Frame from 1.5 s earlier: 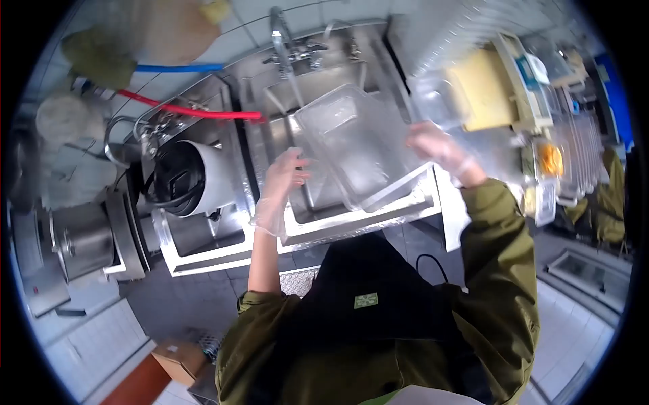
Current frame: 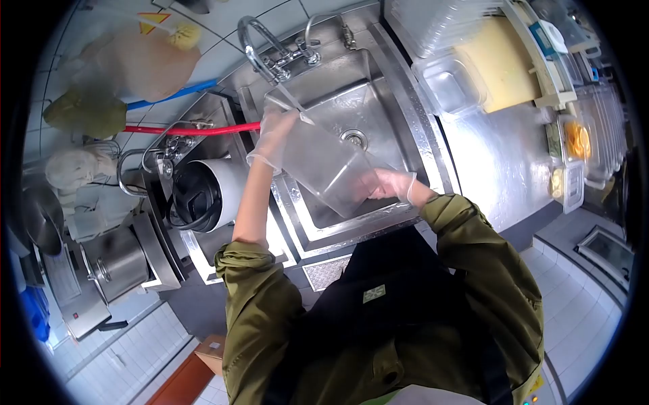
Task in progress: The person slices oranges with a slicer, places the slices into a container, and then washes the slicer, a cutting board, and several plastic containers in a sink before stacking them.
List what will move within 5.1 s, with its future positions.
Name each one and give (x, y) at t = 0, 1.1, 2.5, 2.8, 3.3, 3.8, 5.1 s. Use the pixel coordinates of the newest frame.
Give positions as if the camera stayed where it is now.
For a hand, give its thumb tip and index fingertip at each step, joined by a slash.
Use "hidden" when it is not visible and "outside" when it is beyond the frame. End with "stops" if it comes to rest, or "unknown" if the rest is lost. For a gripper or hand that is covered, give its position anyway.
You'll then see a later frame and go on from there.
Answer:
large clear plastic container: (319, 162) (355, 134) (393, 312) (308, 348) hidden hidden hidden
left hand: (294, 111)/(288, 108) (336, 159)/(340, 156) (328, 312)/(341, 313) (246, 375)/(236, 396) unknown
right hand: (363, 175)/(354, 181) (381, 164)/(364, 150) (418, 348)/(401, 334) (475, 320)/(479, 307) (508, 289)/(506, 276) (484, 202)/(475, 190) (391, 170)/(382, 165)

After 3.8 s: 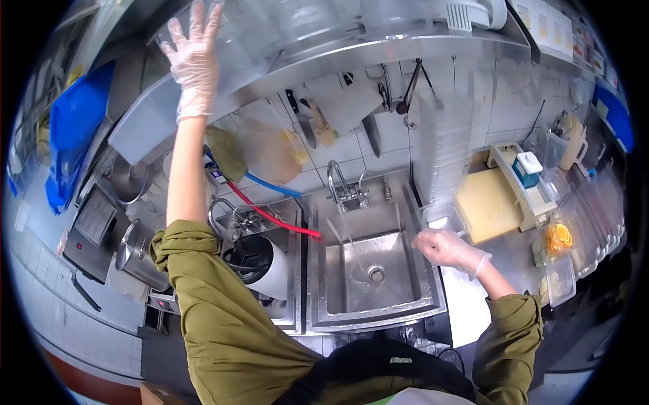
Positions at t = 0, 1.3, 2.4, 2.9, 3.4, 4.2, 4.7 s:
small clear square container: (444, 219) (444, 219) (444, 219) (444, 219) (444, 219) (462, 113) (432, 99)
left hand: (200, 40)/(227, 1) (223, 75)/(221, 63) (348, 222)/(349, 222) (328, 257)/(327, 253) (415, 226)/(407, 225) (441, 118)/(439, 126) (413, 75)/(407, 80)
right hand: (421, 246)/(419, 245) (380, 242)/(377, 243) (372, 203)/(376, 201) (365, 191)/(368, 190) (467, 289)/(463, 289) (537, 286)/(530, 286) (535, 288)/(527, 291)

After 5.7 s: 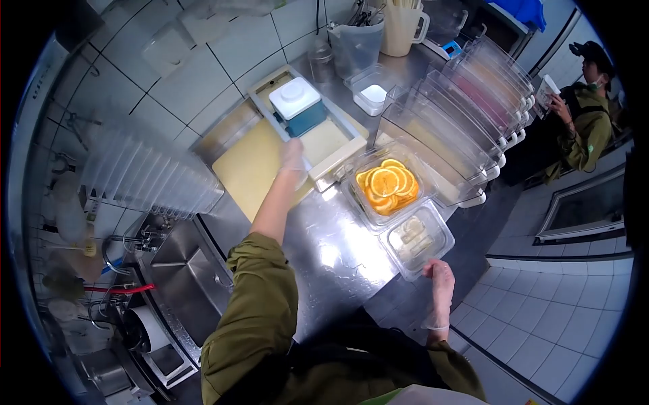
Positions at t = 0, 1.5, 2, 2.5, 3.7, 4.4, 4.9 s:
cream slicer with teal carriage: (307, 127) (187, 315) (189, 285) (211, 279) (193, 282) (189, 288) (183, 288)
white square slicer pusher with knob: (294, 98) (170, 299) (177, 277) (201, 274) (201, 295) (174, 281) (169, 281)
left hand: (299, 142)/(298, 144) (179, 344)/(179, 331) (187, 309)/(186, 302) (200, 294)/(202, 292) (210, 299)/(196, 289) (159, 285)/(165, 289) (163, 284)/(162, 288)
right hand: (440, 262)/(430, 262) (191, 326)/(195, 311) (196, 285)/(196, 274) (230, 276)/(229, 269) (187, 273)/(189, 269) (180, 264)/(184, 259) (177, 270)/(180, 267)

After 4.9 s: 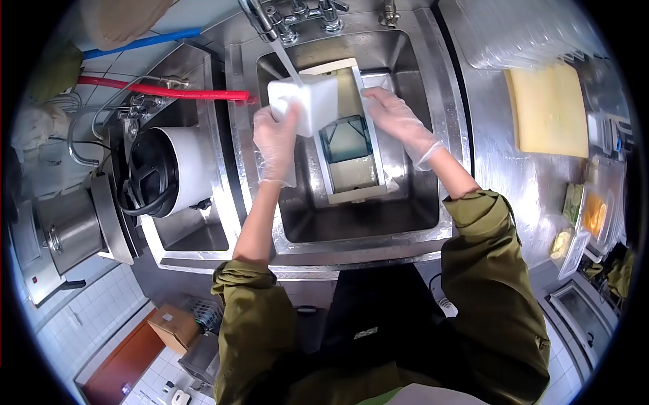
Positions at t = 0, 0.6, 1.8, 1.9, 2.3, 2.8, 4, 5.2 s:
cream slicer with teal carriage: (343, 134) (374, 146) (344, 131) stops
white square slicer pusher with knob: (303, 104) (321, 126) (543, 130) stops
left hand: (297, 105)/(278, 111) (333, 136)/(323, 106) (349, 162)/(338, 160) (350, 161)/(340, 159) (346, 166)/(339, 165) stops
right hand: (371, 100)/(366, 95) (337, 152)/(328, 100) (540, 143)/(571, 145) (539, 150)/(568, 147) (357, 99)/(352, 89) (348, 83)/(350, 79) (350, 77)/(348, 70) (346, 78)/(345, 73)

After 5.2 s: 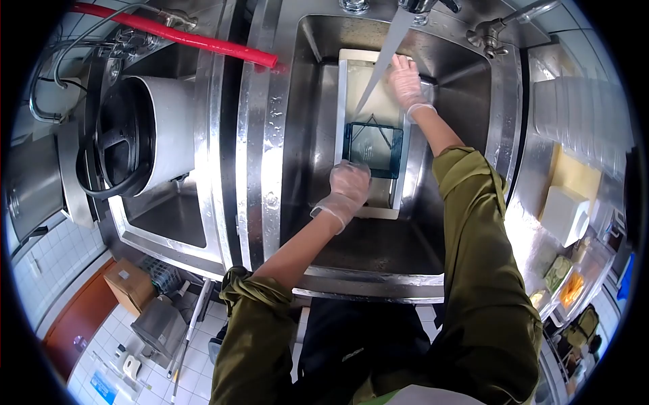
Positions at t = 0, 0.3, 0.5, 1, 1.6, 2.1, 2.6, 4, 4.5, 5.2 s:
cream slicer with teal carriage: (373, 135) (373, 135) (372, 136) (371, 135) (372, 136) (371, 137) (370, 138) (398, 114) (376, 158) (401, 187)
left hand: (367, 180)/(357, 178) (367, 179)/(358, 175) (367, 178)/(359, 176) (369, 180)/(358, 177) (363, 179)/(356, 177) (365, 177)/(358, 176) (376, 136)/(376, 121) (406, 53)/(388, 35) (366, 180)/(360, 174) (388, 215)/(380, 199)
right hand: (394, 77)/(394, 70) (399, 82)/(401, 75) (395, 79)/(393, 72) (386, 85)/(384, 88) (413, 88)/(412, 89) (423, 93)/(425, 86) (384, 183)/(391, 185) (405, 102)/(415, 85) (365, 238)/(370, 218) (380, 246)/(387, 224)

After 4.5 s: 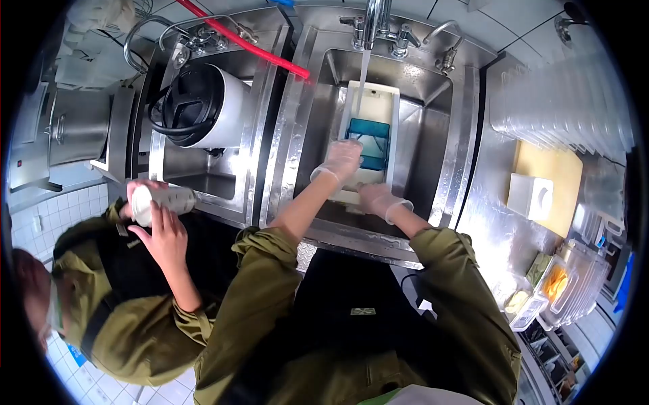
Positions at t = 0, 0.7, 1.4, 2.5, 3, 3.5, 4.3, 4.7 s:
cream slicer with teal carriage: (367, 145) (380, 153) (399, 183) (398, 277) (456, 290) (468, 274) (484, 329) (500, 300)
left hand: (359, 159)/(355, 155) (371, 179)/(367, 167) (402, 159)/(398, 149) (368, 366)/(345, 346) (373, 366)/(369, 332) (404, 360)/(390, 335) (462, 390)/(477, 386) (467, 334)/(482, 334)
right hand: (356, 205)/(361, 192) (365, 200)/(371, 189) (387, 196)/(393, 195) (377, 350)/(395, 343) (389, 382)/(396, 380) (412, 380)/(421, 380) (461, 383)/(456, 382) (458, 342)/(456, 344)

